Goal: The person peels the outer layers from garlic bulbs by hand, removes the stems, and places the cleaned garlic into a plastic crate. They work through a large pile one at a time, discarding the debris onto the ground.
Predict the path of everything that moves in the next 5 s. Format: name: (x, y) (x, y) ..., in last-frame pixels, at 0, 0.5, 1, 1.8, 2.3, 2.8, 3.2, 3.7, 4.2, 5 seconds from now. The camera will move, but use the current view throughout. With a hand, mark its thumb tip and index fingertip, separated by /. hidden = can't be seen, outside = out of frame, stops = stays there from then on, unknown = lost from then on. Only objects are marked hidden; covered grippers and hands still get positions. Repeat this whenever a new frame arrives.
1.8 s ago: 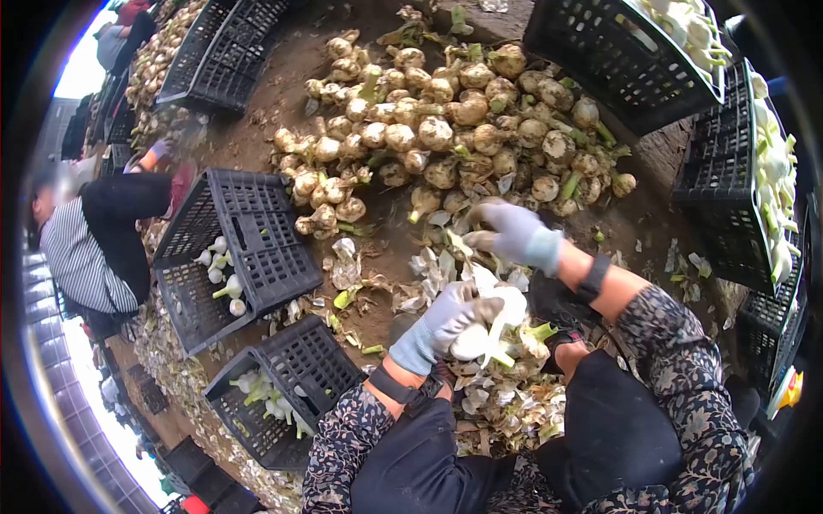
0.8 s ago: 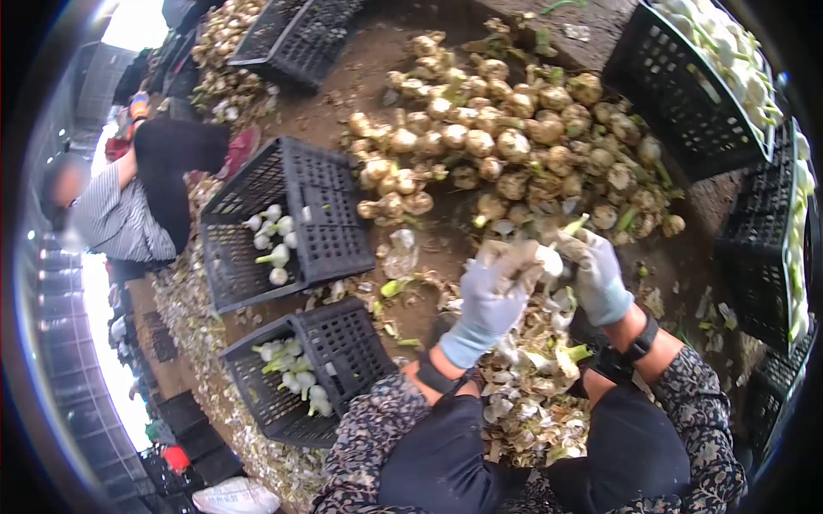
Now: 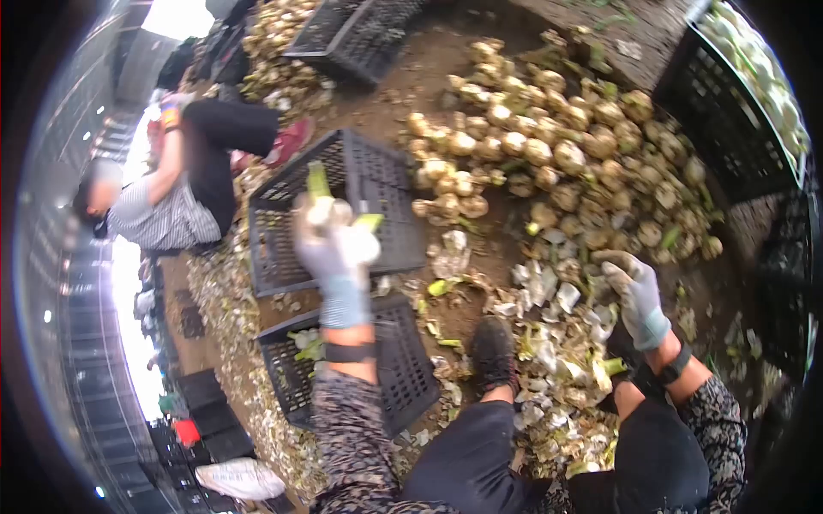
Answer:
garlic bulb: hidden hidden (547, 277) (576, 268) (575, 267) (573, 264) (568, 274) (572, 281) (581, 299) (600, 292)
left hand: (331, 203)/(328, 197) (567, 281)/(578, 260) (548, 284)/(546, 259) (582, 280)/(571, 249) (550, 244)/(585, 265) (555, 251)/(575, 254) (560, 258)/(585, 267) (571, 278)/(580, 277) (586, 320)/(588, 286) (581, 298)/(592, 288)
right hand: (607, 267)/(596, 260) (613, 269)/(606, 266) (586, 283)/(588, 271) (601, 264)/(587, 259) (598, 263)/(595, 269) (589, 275)/(585, 277) (605, 245)/(602, 242) (589, 285)/(587, 271) (604, 307)/(594, 265) (599, 303)/(587, 278)

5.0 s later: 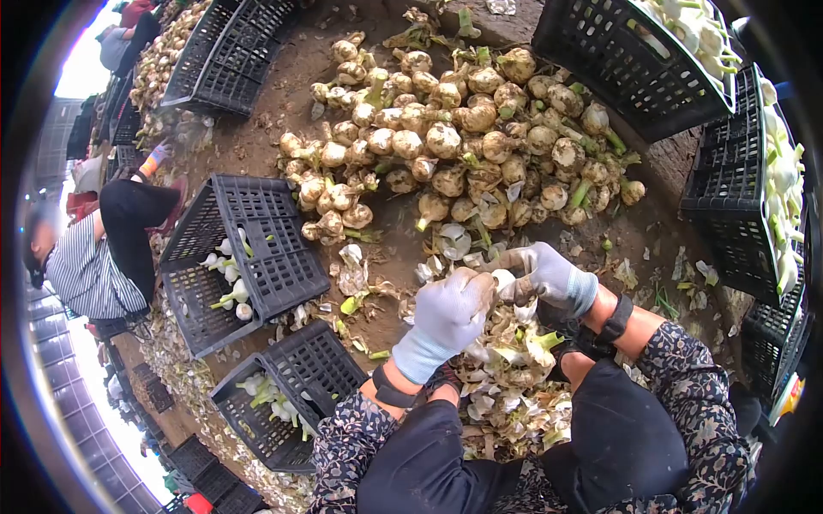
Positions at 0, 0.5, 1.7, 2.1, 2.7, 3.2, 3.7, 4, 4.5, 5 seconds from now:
garlic bulb: (502, 283) (495, 241) (440, 239) (450, 233) (426, 244) (454, 245) (442, 245) (446, 255) (447, 263) (444, 261)
left hand: (481, 295)/(489, 282) (409, 255)/(429, 247) (408, 239)/(430, 214) (454, 238)/(435, 214) (398, 246)/(411, 225) (441, 251)/(436, 227) (413, 241)/(438, 229) (422, 241)/(442, 240) (433, 267)/(441, 239) (426, 265)/(439, 236)
right hand: (503, 295)/(486, 269) (500, 262)/(493, 222) (465, 252)/(460, 255) (470, 255)/(472, 244) (480, 248)/(482, 244) (466, 269)/(472, 264) (492, 243)/(497, 249) (460, 266)/(465, 257) (471, 243)/(465, 253) (461, 258)/(460, 261)

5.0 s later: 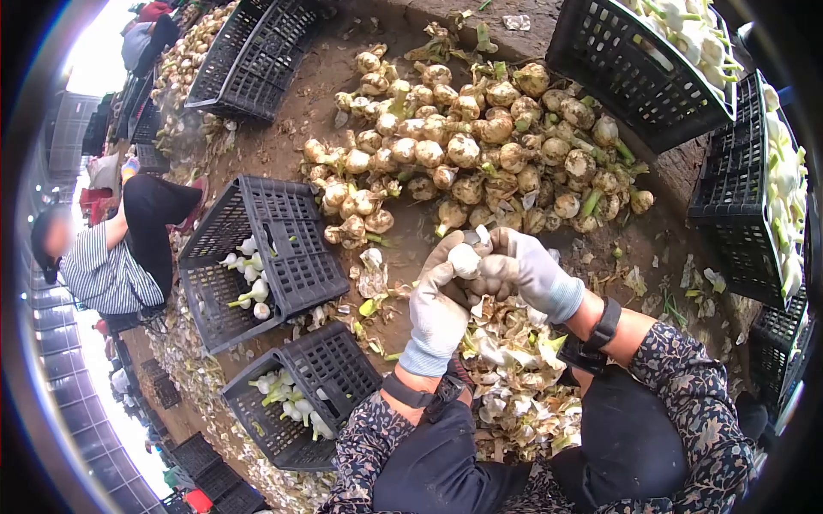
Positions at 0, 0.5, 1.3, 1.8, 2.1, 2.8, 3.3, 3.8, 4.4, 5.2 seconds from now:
garlic bulb: (464, 261) (465, 264) (436, 269) (492, 305) (470, 305) (475, 314) (475, 307) (476, 301) (469, 303) (462, 300)
garlic bulb: hidden hidden hidden (518, 257) (483, 266) (493, 280) (484, 271) (473, 262) stops
left hand: (447, 265)/(460, 239) (446, 264)/(461, 243) (418, 267)/(437, 256) (495, 271)/(501, 263) (490, 282)/(478, 249) (502, 289)/(485, 251) (493, 288)/(480, 244) (436, 258)/(483, 247) (449, 269)/(481, 256) (460, 269)/(457, 245)
right hand: (481, 256)/(479, 260) (489, 256)/(484, 261) (511, 290)/(496, 268) (519, 275)/(511, 241) (501, 259)/(499, 248) (505, 250)/(507, 271) (497, 247)/(493, 265) (500, 250)/(495, 250) (515, 237)/(507, 241) (483, 287)/(490, 275)

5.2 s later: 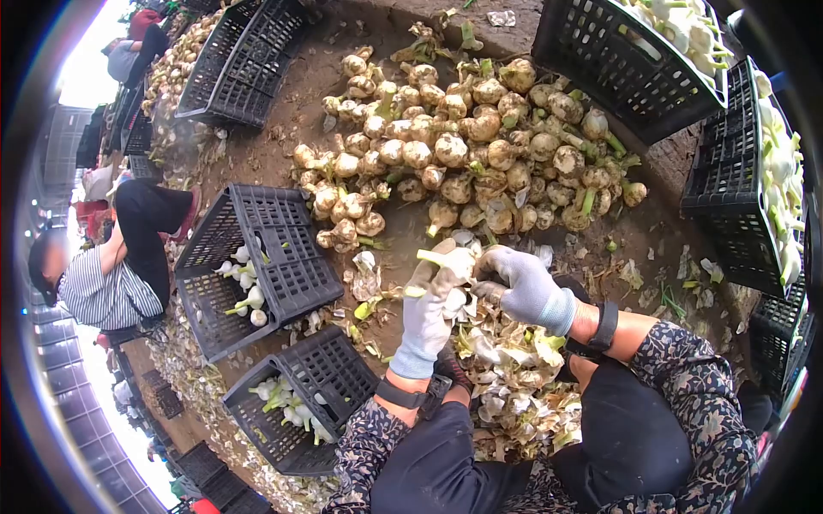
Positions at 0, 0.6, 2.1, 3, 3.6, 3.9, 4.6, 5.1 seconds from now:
garlic bulb: hidden hidden (491, 268) (463, 282) (463, 277) (462, 279) (451, 286) (456, 276)
left hand: (449, 269)/(446, 245) (438, 266)/(450, 260) (457, 271)/(451, 258) (482, 296)/(460, 258) (485, 295)/(449, 241) (477, 291)/(450, 248) (427, 287)/(453, 249) (445, 280)/(447, 255)
right hand: (474, 287)/(481, 275) (504, 289)/(510, 278) (494, 273)/(501, 256) (475, 265)/(475, 271) (491, 270)/(476, 261) (484, 273)/(483, 269) (474, 272)/(462, 261) (475, 259)/(474, 264)

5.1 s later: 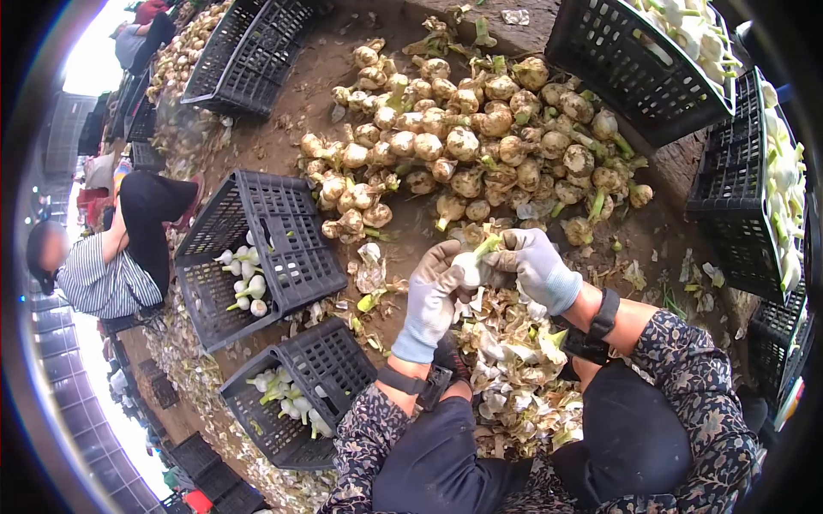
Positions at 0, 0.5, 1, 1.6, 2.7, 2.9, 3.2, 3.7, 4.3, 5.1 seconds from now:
garlic bulb: (467, 269) (468, 270) (468, 269) (471, 277) (471, 273) (482, 273) (477, 271) (475, 266) (443, 276) (485, 288)
left hand: (456, 271)/(457, 247) (485, 273)/(469, 248) (450, 252)/(463, 241) (471, 297)/(463, 249) (465, 290)/(468, 252) (476, 285)/(477, 255) (473, 281)/(472, 253) (482, 284)/(472, 261) (421, 255)/(437, 250) (511, 274)/(489, 238)
right hand: (486, 252)/(485, 257) (481, 252)/(480, 250) (499, 235)/(498, 228) (537, 226)/(533, 221) (493, 273)/(480, 244) (489, 274)/(483, 255) (505, 257)/(491, 250) (494, 261)/(494, 259) (503, 337)/(480, 320) (532, 231)/(530, 242)

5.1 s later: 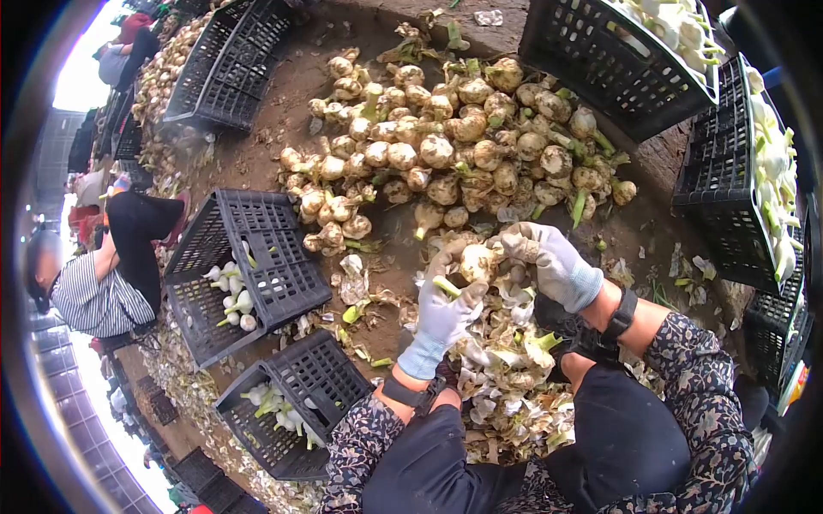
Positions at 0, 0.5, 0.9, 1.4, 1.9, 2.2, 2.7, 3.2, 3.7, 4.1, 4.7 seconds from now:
garlic bulb: (460, 298) (445, 309) (445, 310) (455, 308) (447, 314) (453, 338) (464, 335) (460, 313) (456, 290) (316, 298) hidden
garlic bulb: (478, 262) (453, 279) (454, 281) (451, 270) (444, 270) (467, 295) (483, 293) (491, 235) (467, 261) (289, 266) hidden
left hand: (486, 283)/(463, 247) (474, 297)/(440, 263) (476, 295)/(438, 263) (423, 267)/(444, 256) (417, 276)/(448, 270) (449, 302)/(477, 284) (473, 303)/(485, 297) (495, 309)/(484, 310) (493, 282)/(453, 232) (267, 270)/(298, 258) (483, 264)/(492, 238)
right hand: (505, 238)/(504, 249) (470, 261)/(471, 268) (462, 257)/(467, 270) (476, 262)/(477, 264) (479, 277)/(475, 284) (500, 227)/(494, 234) (505, 259)/(488, 216) (524, 210)/(492, 211) (483, 239)/(470, 250) (478, 314)/(476, 292) (504, 396)/(486, 393)

